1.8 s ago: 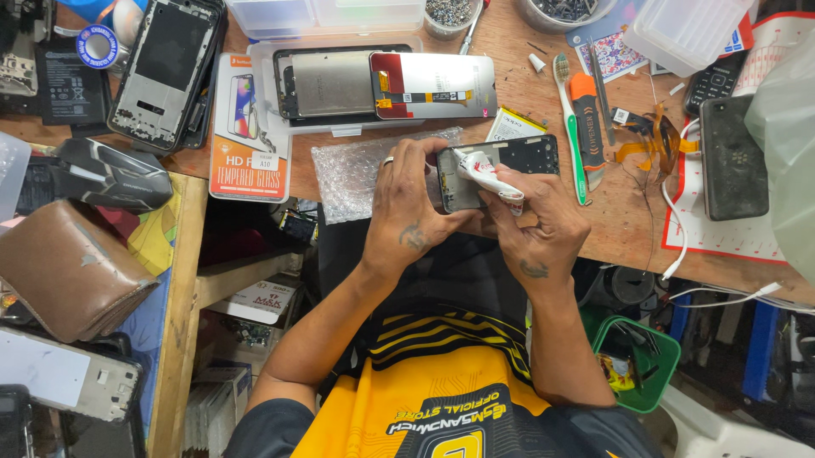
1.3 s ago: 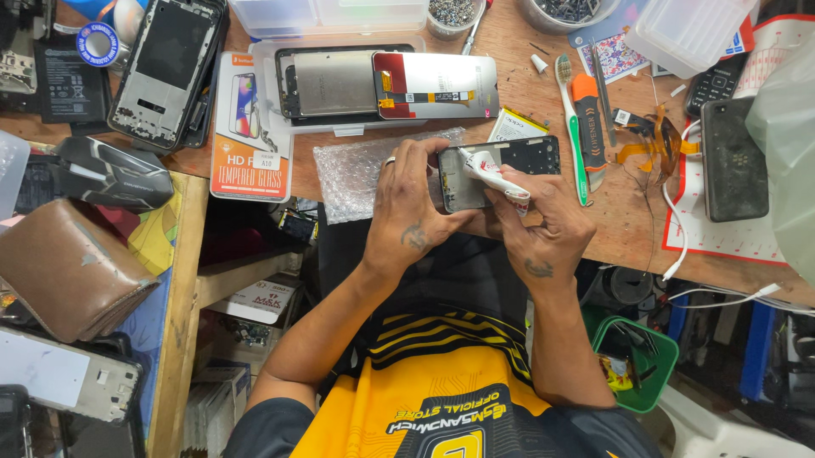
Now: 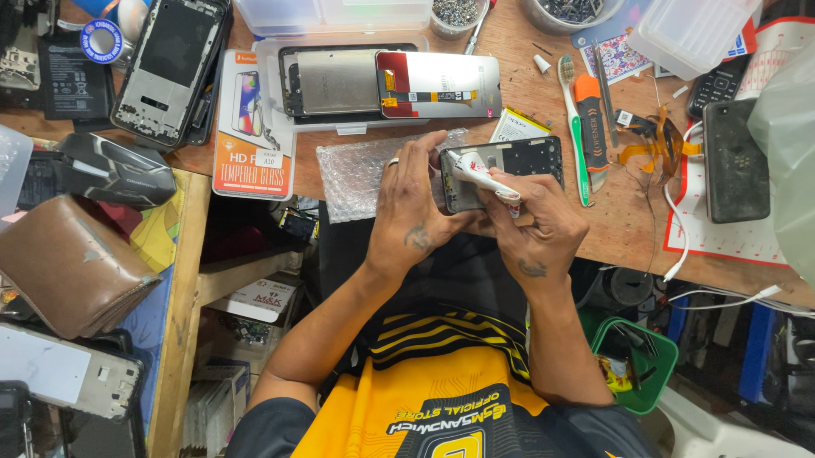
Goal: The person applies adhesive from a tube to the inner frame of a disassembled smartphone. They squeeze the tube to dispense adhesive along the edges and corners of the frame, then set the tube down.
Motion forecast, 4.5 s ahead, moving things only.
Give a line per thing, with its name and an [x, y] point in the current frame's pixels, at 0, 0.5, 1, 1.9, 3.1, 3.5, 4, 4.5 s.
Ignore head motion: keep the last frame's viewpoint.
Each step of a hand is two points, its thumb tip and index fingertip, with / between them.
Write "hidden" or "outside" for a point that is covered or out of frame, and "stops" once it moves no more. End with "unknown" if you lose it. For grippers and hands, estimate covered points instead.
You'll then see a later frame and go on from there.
white adhesive tube: [484, 176] [486, 175] [487, 175] [484, 174] [494, 177] [505, 165] [486, 180] [484, 186]
left hand: [491, 222]/[441, 130] [489, 219]/[441, 134] [485, 219]/[442, 134] [486, 220]/[438, 126] [484, 218]/[437, 129] [463, 212]/[431, 124] [446, 209]/[433, 124] [443, 208]/[437, 126]
right hand: [482, 190]/[497, 170] [485, 190]/[499, 171] [486, 188]/[501, 168] [486, 190]/[496, 169] [493, 193]/[503, 171] [505, 182]/[519, 156] [490, 193]/[495, 169] [488, 198]/[493, 174]

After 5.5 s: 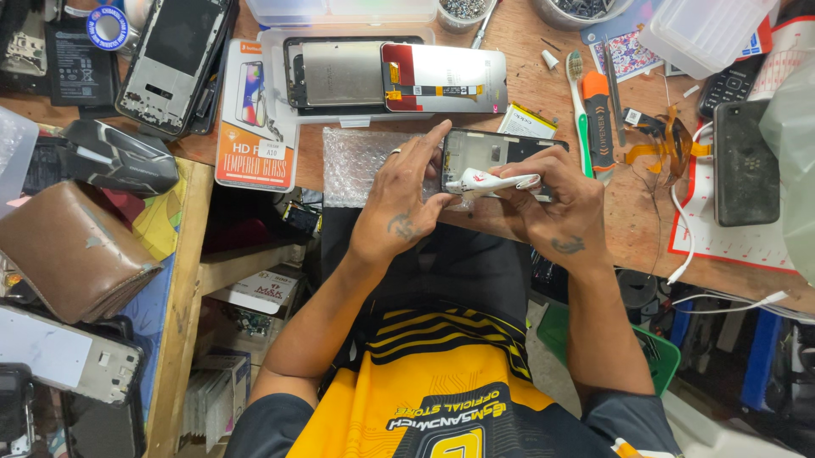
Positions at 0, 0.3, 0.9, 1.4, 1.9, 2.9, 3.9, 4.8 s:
white adhesive tube: [494, 181] [495, 180] [496, 178] [498, 174] [498, 173] [498, 166] stops
right hand: [500, 191]/[504, 170] [500, 189]/[504, 167] [499, 185]/[504, 166] [503, 181]/[508, 164] [506, 180]/[509, 163] [507, 175]/[509, 157] [514, 173]/[513, 157] [507, 169]/[513, 156]

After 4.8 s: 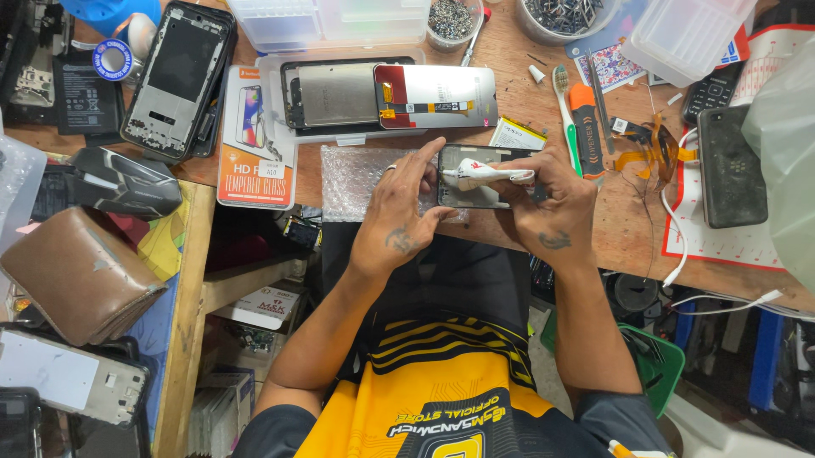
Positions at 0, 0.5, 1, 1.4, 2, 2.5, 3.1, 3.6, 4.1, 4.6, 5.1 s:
black smartphone inner frame: [498, 177] [498, 177] [498, 177] [498, 175] [497, 178] [498, 178] [496, 178] [497, 178] [500, 179] [487, 166] [485, 165]
white adhesive tube: [489, 173] [489, 171] [489, 164] [490, 161] [490, 157] [489, 156] [487, 155] [526, 186] [604, 188] [618, 200] [584, 212]
clear bubble wrap sleeve: [364, 182] [364, 182] [364, 182] [364, 182] [364, 182] [364, 182] [364, 182] [364, 182] [384, 187] [431, 220] [436, 220]
left hand: [455, 216]/[441, 138] [455, 218]/[436, 135] [455, 218]/[434, 133] [455, 216]/[435, 133] [454, 218]/[434, 134] [458, 219]/[434, 133] [455, 220]/[434, 135] [453, 222]/[435, 134] [467, 222]/[455, 132] [467, 178]/[455, 100] [444, 96]/[509, 110]
right hand: [496, 179]/[501, 166] [498, 177]/[503, 162] [498, 172]/[502, 158] [500, 171]/[505, 158] [499, 165]/[504, 151] [501, 164]/[504, 149] [501, 168]/[505, 151] [527, 193]/[539, 177] [596, 197]/[619, 190] [624, 214]/[637, 204] [596, 227]/[602, 208]

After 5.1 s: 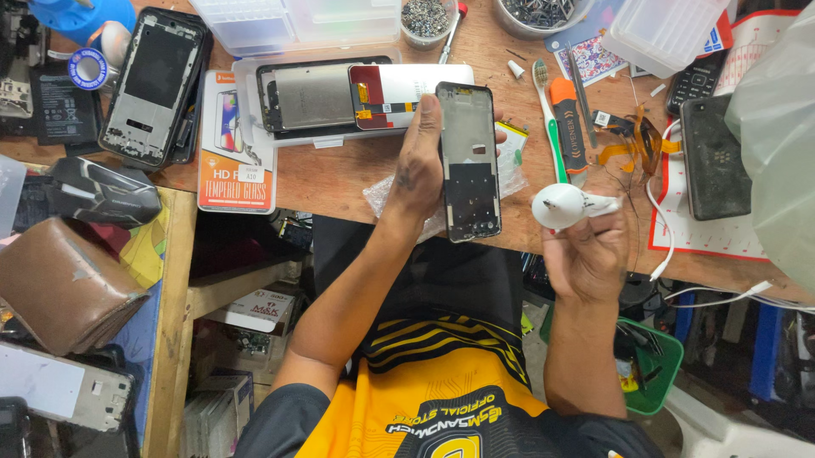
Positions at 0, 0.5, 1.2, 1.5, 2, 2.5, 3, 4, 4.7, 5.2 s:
black smartphone inner frame: [469, 162] [468, 156] [470, 142] [477, 143] [481, 151] [483, 156] stops
white adhesive tube: [570, 205] [571, 161] [583, 169] [522, 203] [499, 197] [488, 196] [485, 196] [482, 195] stops
left hand: [424, 94]/[491, 105] [414, 110]/[464, 102] [418, 112]/[497, 123] [439, 123]/[496, 136] [447, 129]/[490, 144] stops
right hand: [583, 220]/[589, 201] [579, 179]/[572, 158] [588, 189]/[598, 166] [518, 214]/[544, 201] [496, 205]/[516, 187] [488, 206]/[501, 183] [488, 204]/[499, 185] [484, 207]/[497, 184] stops

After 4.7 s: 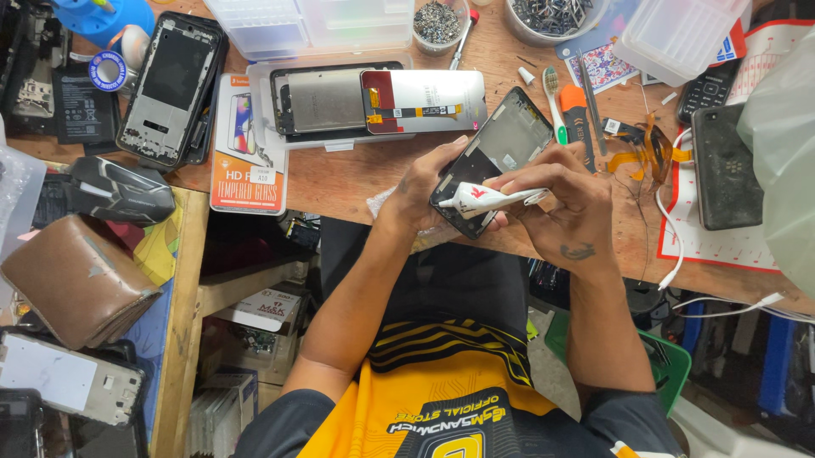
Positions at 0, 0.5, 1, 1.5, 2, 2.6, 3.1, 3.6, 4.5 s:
right hand: [487, 212]/[504, 188] [488, 213]/[502, 187] [490, 207]/[504, 196] [487, 211]/[507, 202] [492, 203]/[513, 201] [495, 206]/[509, 205] [497, 201]/[515, 199] [493, 203]/[511, 201] [506, 198]/[514, 194]

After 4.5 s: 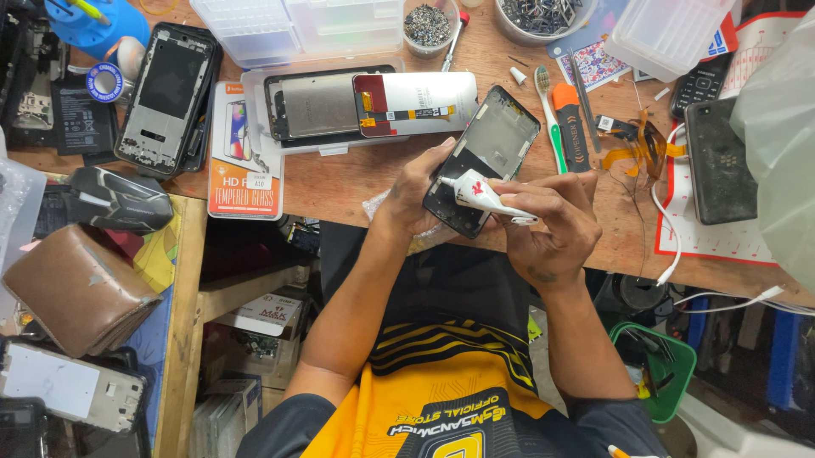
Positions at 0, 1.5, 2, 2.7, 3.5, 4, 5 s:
white adhesive tube: [486, 196] [493, 191] [499, 183] [507, 177] [511, 171] [509, 173] [517, 162]
right hand: [499, 200]/[506, 197] [512, 198]/[513, 190] [516, 196]/[518, 187] [517, 184]/[524, 182] [520, 178]/[530, 179] [520, 178]/[531, 178] [521, 169]/[535, 169]

